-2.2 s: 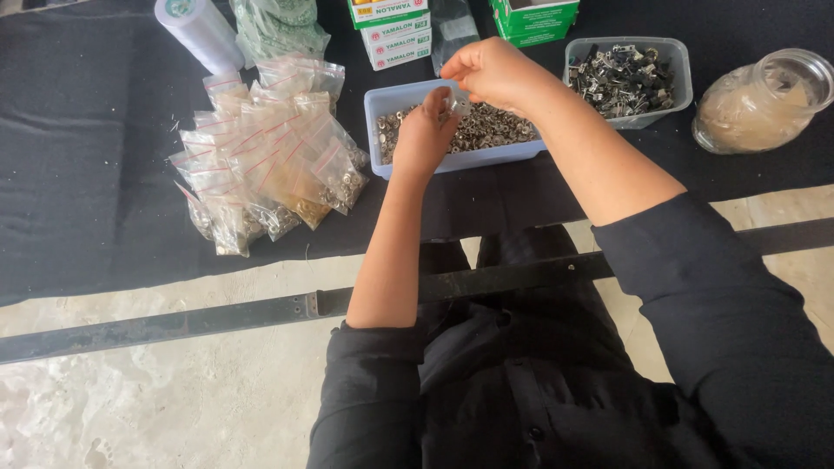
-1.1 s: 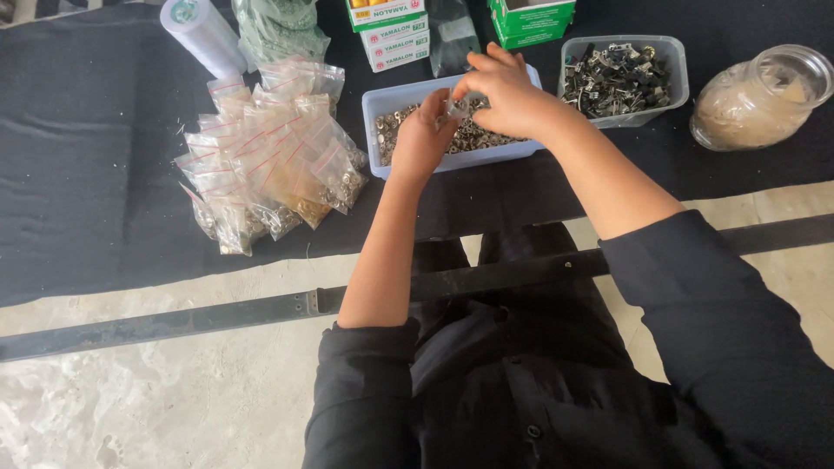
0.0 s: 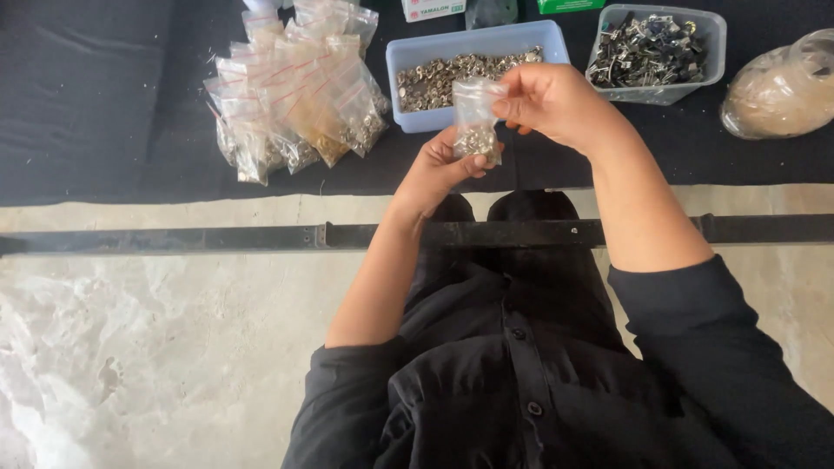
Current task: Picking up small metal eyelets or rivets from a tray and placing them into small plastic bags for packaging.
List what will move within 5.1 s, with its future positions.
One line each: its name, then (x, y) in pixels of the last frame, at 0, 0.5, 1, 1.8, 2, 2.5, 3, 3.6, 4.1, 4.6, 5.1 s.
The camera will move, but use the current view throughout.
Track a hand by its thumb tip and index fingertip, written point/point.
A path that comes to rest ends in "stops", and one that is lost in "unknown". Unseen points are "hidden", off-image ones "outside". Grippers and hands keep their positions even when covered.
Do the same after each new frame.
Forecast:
small clear zip bag: (477, 125) (488, 171) (458, 206) (324, 117) (318, 112) hidden hidden hidden hidden hidden hidden
small clear zip bag: hidden hidden hidden hidden hidden hidden hidden hidden outside (598, 114) (554, 161)
left hand: (487, 160)/(491, 136) (488, 194)/(505, 183) (465, 205)/(469, 203) (333, 146)/(329, 124) (316, 140)/(298, 119) (351, 166)/(340, 146) (434, 199)/(411, 157) (437, 200)/(418, 163) (439, 200)/(420, 164) (562, 227)/(538, 143) (517, 192)/(521, 186)
right hand: (493, 107)/(495, 107) (505, 157)/(506, 161) (478, 192)/(477, 184) (537, 182)/(533, 179) (538, 183)/(533, 180) (538, 182)/(532, 177) (698, 107)/(695, 126) (813, 76)/(813, 71) outside (628, 94)/(628, 81) (604, 135)/(606, 156)

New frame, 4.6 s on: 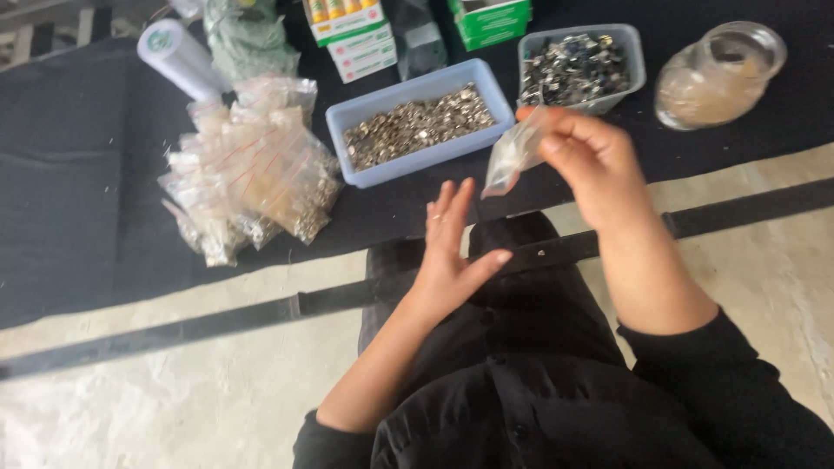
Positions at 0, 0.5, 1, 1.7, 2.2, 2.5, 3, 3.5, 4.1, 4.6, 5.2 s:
small clear zip bag: (512, 155) (486, 202) (485, 244) (461, 254) (452, 245) (451, 249) (448, 322) (464, 303) (459, 302) (441, 301) (422, 262)
left hand: (511, 260)/(469, 186) (460, 236)/(464, 228) (512, 293)/(442, 211) (496, 272)/(404, 218) (480, 254)/(437, 205) (471, 273)/(452, 214) (476, 315)/(485, 298) (496, 329)/(505, 292) (492, 334)/(502, 293) (471, 317)/(479, 287) (422, 258)/(431, 232)
right hand: (532, 134)/(532, 121) (522, 174)/(531, 190) (491, 204)/(482, 213) (476, 214)/(467, 226) (452, 237)/(445, 236) (479, 262)/(472, 246) (475, 309)/(468, 304) (473, 330)/(500, 321) (466, 329)/(480, 329) (474, 311)/(451, 294) (451, 185)/(435, 178)

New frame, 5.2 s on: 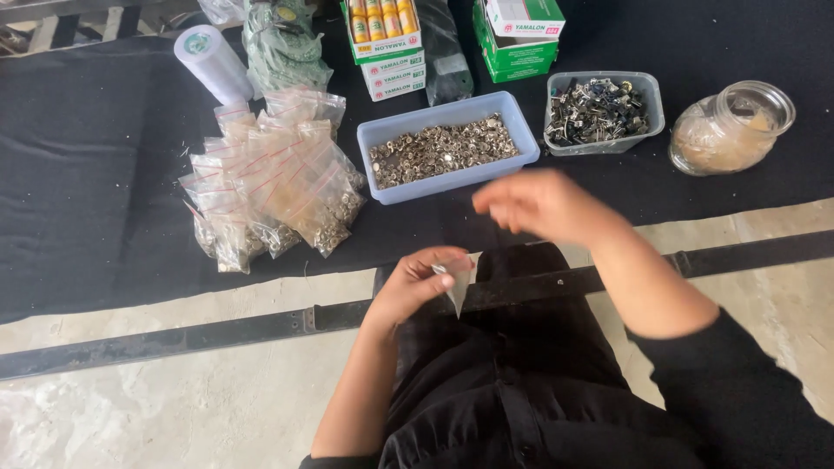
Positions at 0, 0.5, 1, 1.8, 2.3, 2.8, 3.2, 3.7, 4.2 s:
small clear zip bag: (455, 284) (458, 278) (461, 280) (433, 141) (441, 120) (441, 125) (443, 130) (447, 135) (448, 137)
handful of metal eyelets: hidden hidden hidden hidden (490, 142) (481, 131) (477, 129) (488, 83) (468, 94)
left hand: (456, 280)/(464, 255) (452, 267)/(460, 249) (457, 269)/(465, 253) (430, 137)/(420, 118) (456, 119)/(436, 102) (458, 129)/(440, 111) (462, 135)/(443, 114) (462, 137)/(448, 121) (464, 142)/(449, 121)
right hand: (495, 210)/(478, 202) (424, 174)/(412, 177) (488, 159)/(479, 147) (491, 167)/(481, 161) (481, 149)/(477, 136) (473, 115)/(471, 114) (478, 133)/(473, 119) (477, 103)/(471, 96) (459, 113)/(453, 108)

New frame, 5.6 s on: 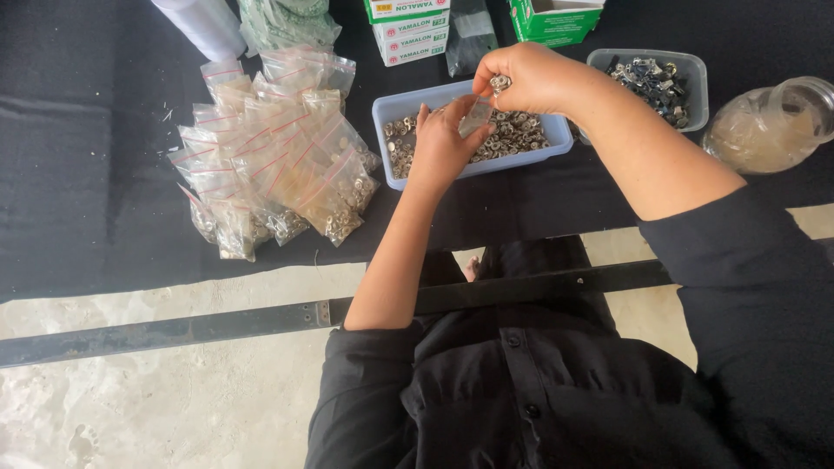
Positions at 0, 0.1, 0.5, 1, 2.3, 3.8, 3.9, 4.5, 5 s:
small clear zip bag: (476, 117) (476, 117) (475, 121) (475, 120) (476, 115) (477, 121) (476, 119) (458, 104) (461, 109)
left hand: (491, 127)/(478, 102) (490, 127)/(475, 100) (491, 128)/(474, 102) (490, 128)/(476, 102) (490, 125)/(475, 103) (493, 131)/(487, 108) (491, 129)/(486, 111) (469, 110)/(460, 89) (473, 115)/(462, 95)
right hand: (497, 104)/(483, 98) (496, 104)/(484, 99) (505, 107)/(480, 111) (499, 100)/(480, 111) (517, 95)/(495, 107) (487, 116)/(496, 133) (488, 112)/(485, 125) (483, 162)/(477, 119) (507, 139)/(493, 132)

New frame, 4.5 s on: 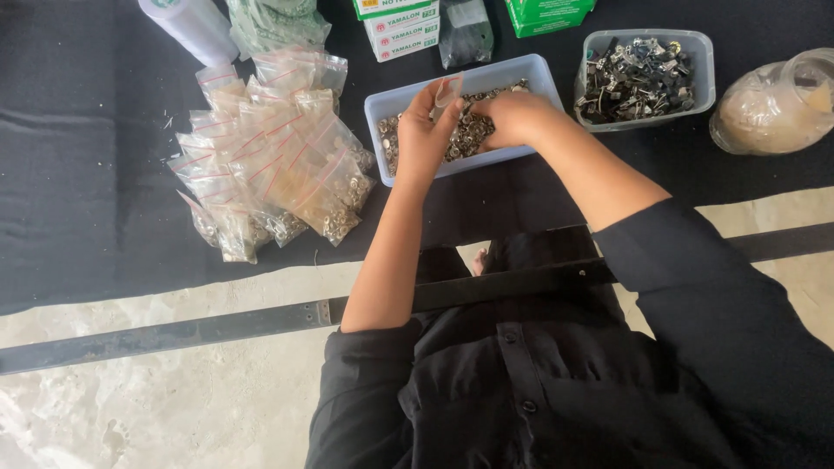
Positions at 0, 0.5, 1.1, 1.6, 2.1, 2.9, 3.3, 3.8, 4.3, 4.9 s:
small clear zip bag: (448, 96) (451, 102) (457, 104) stops
handful of metal eyelets: hidden (500, 118) (511, 93) (511, 77) (483, 71) (481, 76) (481, 74) (480, 75) hidden hidden
single metal eyelet: hidden hidden hidden hidden hidden (475, 104) (471, 208) stops
left hand: (458, 102)/(450, 81) (464, 107)/(453, 87) (466, 112)/(457, 91) (472, 115)/(464, 94) (474, 116)/(460, 87) stops
right hand: (478, 154)/(471, 110) (502, 130)/(488, 123) (507, 98)/(495, 79) (506, 81)/(497, 73) (479, 85)/(464, 79) (482, 94)/(463, 89) stops

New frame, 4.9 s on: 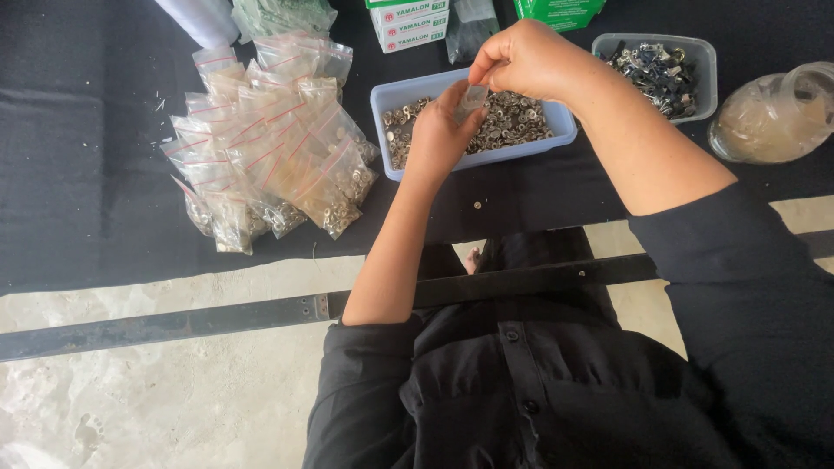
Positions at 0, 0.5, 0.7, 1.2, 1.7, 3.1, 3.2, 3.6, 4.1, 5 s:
small clear zip bag: (470, 102) (455, 101) (452, 99) (455, 93) (446, 88) (419, 143) (389, 155) (387, 170) (403, 178) (420, 191)
blue plastic tray of eyelets: (472, 119) (472, 119) (472, 119) (472, 119) (472, 119) (472, 119) (472, 119) (471, 119) (493, 133) (503, 146)
left hand: (482, 112)/(466, 84) (466, 98)/(459, 83) (462, 93)/(451, 80) (461, 87)/(452, 73) (447, 81)/(441, 67) (418, 139)/(421, 114) (382, 148)/(387, 137) (383, 155)/(384, 143) (402, 171)/(402, 154) (420, 183)/(419, 161)
right hand: (495, 85)/(474, 85) (512, 116)/(500, 113) (500, 138)/(494, 135) (493, 219)/(495, 219) (483, 197)/(492, 205) (625, 114)/(613, 131) (597, 142)/(592, 149) (555, 131)/(566, 125) (589, 152)/(592, 143) (599, 166)/(601, 155)

